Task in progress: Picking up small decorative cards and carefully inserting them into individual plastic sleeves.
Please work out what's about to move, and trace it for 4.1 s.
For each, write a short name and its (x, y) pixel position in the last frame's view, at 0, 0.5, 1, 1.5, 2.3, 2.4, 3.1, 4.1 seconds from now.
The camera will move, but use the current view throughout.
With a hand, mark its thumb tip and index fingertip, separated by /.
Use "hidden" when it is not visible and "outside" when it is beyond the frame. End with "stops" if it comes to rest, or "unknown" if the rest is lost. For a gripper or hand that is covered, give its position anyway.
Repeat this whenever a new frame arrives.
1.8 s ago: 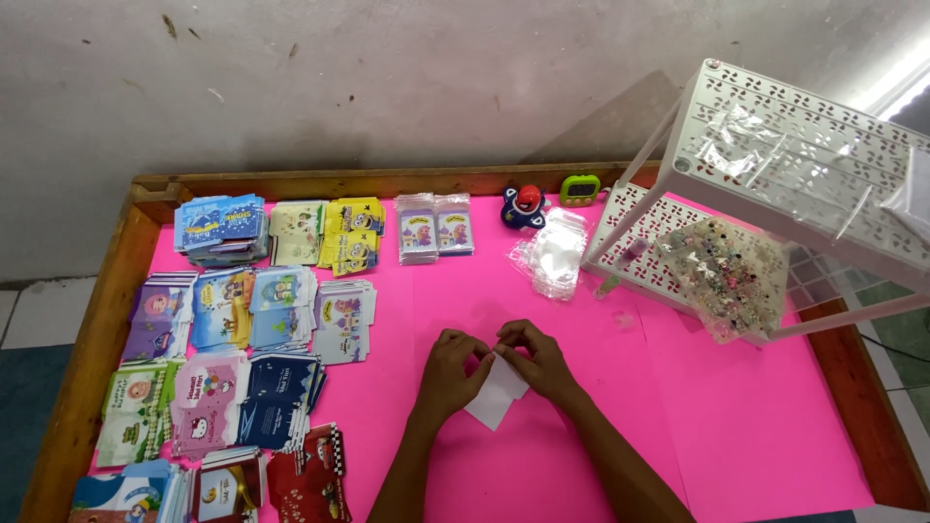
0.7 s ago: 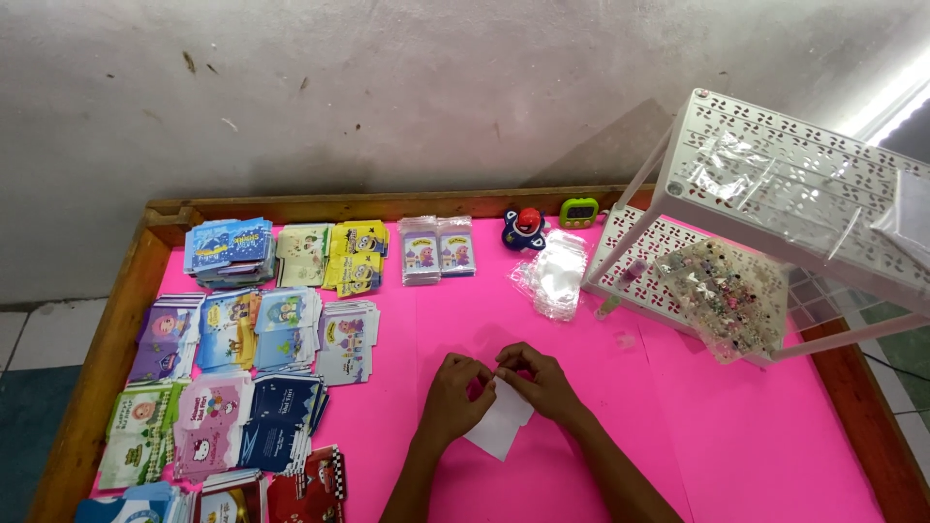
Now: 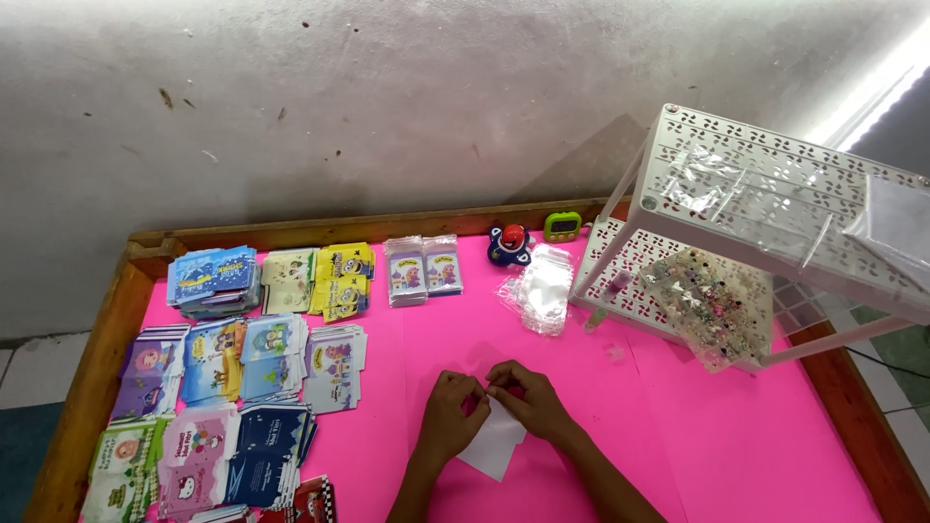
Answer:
white and purple cartoon card: (494, 443) (500, 430) (501, 414) (470, 374) (482, 364) (484, 365) (478, 355) (474, 355)
left hand: (485, 403)/(483, 403) (486, 407)/(482, 405) (485, 398)/(488, 390) (445, 370)/(447, 361) (461, 390)/(462, 377) (464, 391)/(466, 378) (470, 386)/(466, 377) (455, 380)/(455, 378)
right hand: (491, 393)/(488, 380) (503, 384)/(499, 373) (514, 368)/(503, 356) (493, 396)/(481, 379) (484, 390)/(484, 380) (490, 384)/(489, 372) (489, 377)/(492, 365) (481, 384)/(482, 386)

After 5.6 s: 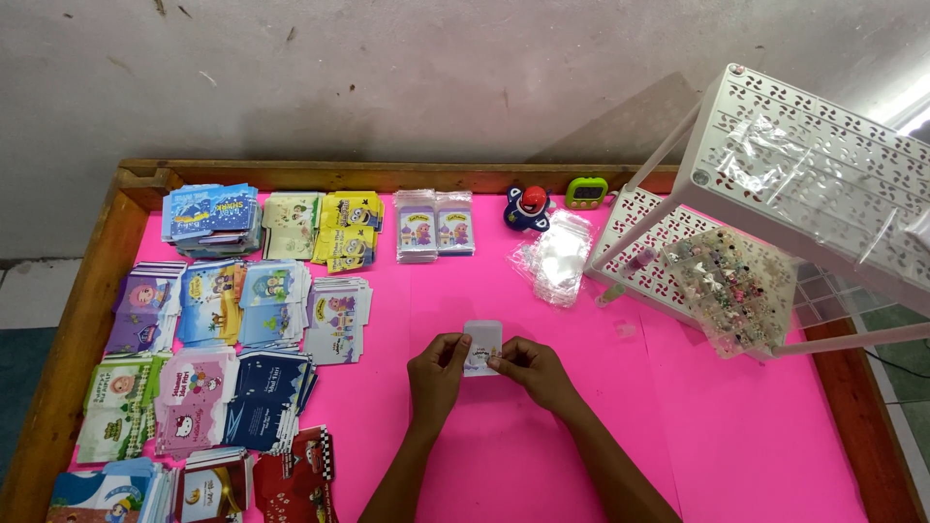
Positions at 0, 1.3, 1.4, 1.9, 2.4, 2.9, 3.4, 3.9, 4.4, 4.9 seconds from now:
white and purple cartoon card: (482, 349) (495, 357) (494, 358) (502, 358) (509, 359) (495, 392) (478, 377) (476, 365) (473, 356) (481, 366)
left hand: (465, 337)/(468, 343) (477, 345)/(482, 352) (476, 345)/(481, 352) (483, 347)/(488, 356) (486, 355)/(490, 362) (483, 355)/(482, 361) (463, 340)/(465, 351) (459, 336)/(461, 334) (457, 336)/(461, 343) (475, 348)/(474, 344)
right hand: (489, 365)/(495, 365) (503, 347)/(509, 355) (503, 348)/(511, 356) (515, 335)/(511, 343) (518, 337)/(511, 342) (494, 367)/(489, 370) (499, 369)/(497, 374) (506, 362)/(502, 366) (508, 352)/(502, 355) (495, 356)/(490, 358)

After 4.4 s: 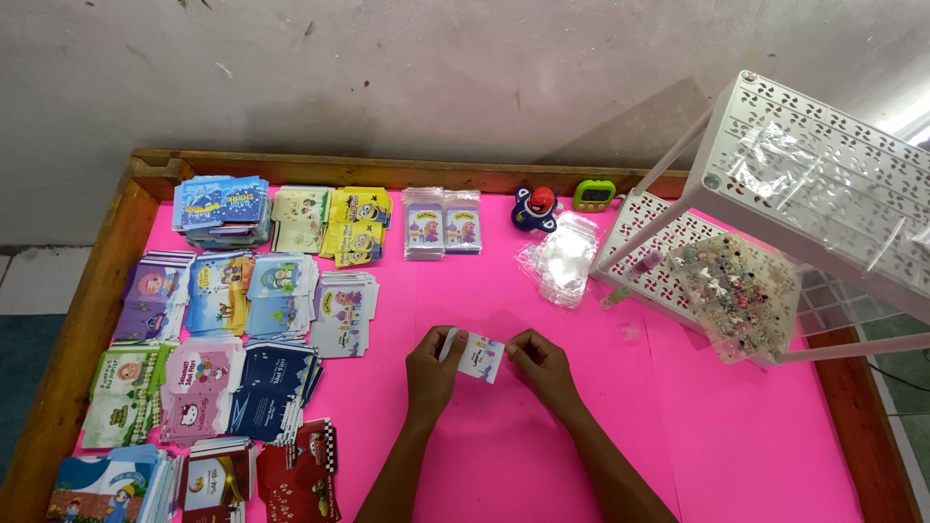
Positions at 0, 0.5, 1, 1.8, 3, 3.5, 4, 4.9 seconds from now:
white and purple cartoon card: (477, 354) (485, 365) (487, 386) (473, 358) (489, 348) (489, 367) (496, 385) (510, 350)
left hand: (462, 334)/(465, 341) (480, 347)/(479, 342) (485, 354)/(487, 360) (459, 332)/(462, 336) (483, 342)/(477, 340) (486, 347)/(485, 342) (495, 355)/(492, 358) (496, 366)/(491, 351)
right hand: (511, 352)/(505, 354) (499, 355)/(494, 356) (496, 361)/(490, 363) (508, 349)/(501, 353) (501, 342)/(495, 344) (507, 344)/(500, 335) (502, 348)/(495, 353) (536, 332)/(528, 329)

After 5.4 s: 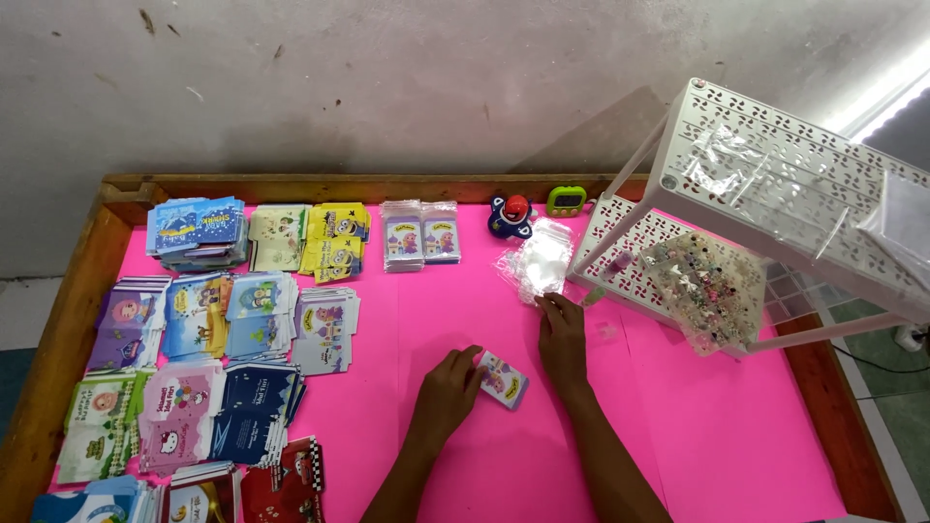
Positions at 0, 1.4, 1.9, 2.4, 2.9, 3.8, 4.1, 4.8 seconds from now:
white and purple cartoon card: (501, 381) (501, 381) (497, 384) (488, 372) (511, 337) (485, 363) (488, 359) (465, 347)
clear plastic sleeve: (543, 276) (466, 346) (415, 354) (445, 346) (443, 340) (453, 342) (464, 353) (468, 348)
left hand: (479, 371)/(478, 350) (477, 360)/(457, 332) (424, 351)/(414, 324) (432, 345)/(422, 325) (438, 344)/(426, 328) (446, 346)/(436, 326) (459, 350)/(452, 328) (475, 359)/(450, 330)
right hand: (541, 317)/(538, 299) (486, 365)/(473, 349) (492, 378)/(502, 352) (484, 389)/(487, 347) (519, 332)/(517, 323) (486, 362)/(489, 350) (486, 357)/(498, 342) (490, 358)/(503, 337)

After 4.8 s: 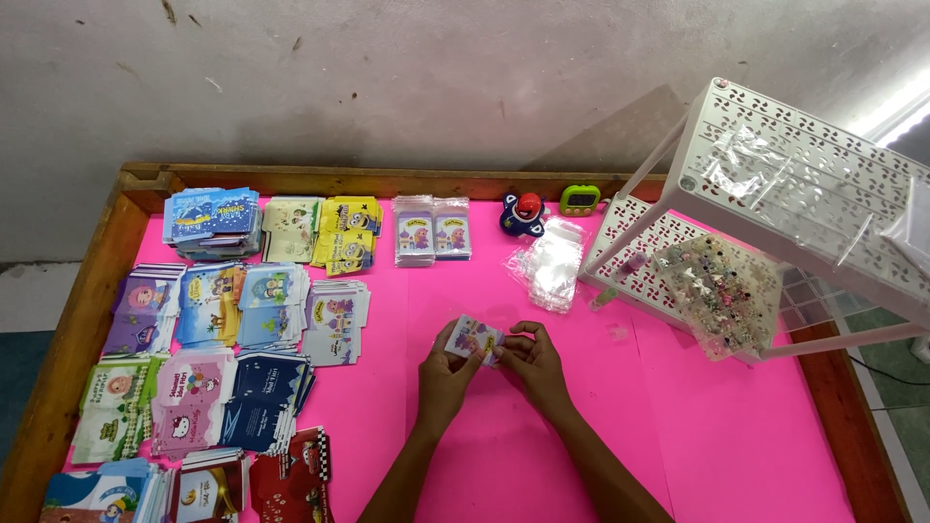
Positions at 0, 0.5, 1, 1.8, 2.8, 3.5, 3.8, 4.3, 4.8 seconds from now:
white and purple cartoon card: (474, 340) (468, 335) (478, 342) (484, 347) (487, 354) (488, 351) (493, 356) (491, 361) (485, 333)
clear plastic sleeve: (477, 341) (474, 337) (482, 342) (488, 345) (490, 352) (492, 348) (495, 352) (494, 357) (484, 328)
left hand: (483, 352)/(459, 322) (466, 338)/(445, 321) (473, 342)/(460, 324) (458, 338)/(459, 338) (465, 348)/(466, 346) (469, 346)/(467, 347) (477, 357)/(472, 356) (474, 353)/(474, 349) (467, 347)/(468, 344)
right hand: (498, 352)/(512, 332) (505, 346)/(517, 323) (497, 351)/(519, 323) (505, 342)/(527, 312) (503, 344)/(525, 312) (507, 342)/(524, 308) (509, 342)/(525, 309) (506, 345)/(517, 314) (503, 339)/(500, 326)

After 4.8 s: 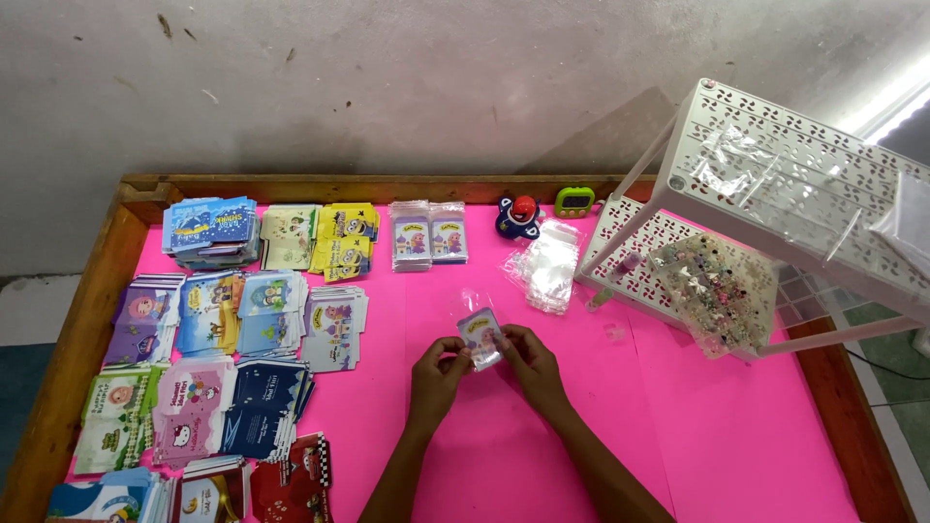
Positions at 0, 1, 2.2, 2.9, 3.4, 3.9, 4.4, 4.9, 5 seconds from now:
white and purple cartoon card: (482, 338) (493, 367) (496, 370) (466, 378) (476, 337) (484, 351) (498, 355) (503, 374) (503, 376)
clear plastic sleeve: (481, 333) (492, 363) (493, 362) (466, 378) (476, 335) (484, 345) (498, 352) (503, 372) (503, 373)
left hand: (464, 352)/(466, 350) (474, 355)/(471, 349) (466, 355)/(465, 355) (449, 350)/(451, 342) (457, 349)/(457, 340) (464, 354)/(464, 348) (480, 366)/(479, 357) (488, 374)/(492, 367) (490, 374)/(493, 370)
right hand: (500, 344)/(497, 331) (500, 348)/(497, 346) (507, 351)/(500, 348) (489, 377)/(493, 384) (501, 351)/(494, 349) (504, 348)/(498, 345) (505, 349)/(508, 326) (494, 361)/(493, 345) (492, 363)/(491, 354)

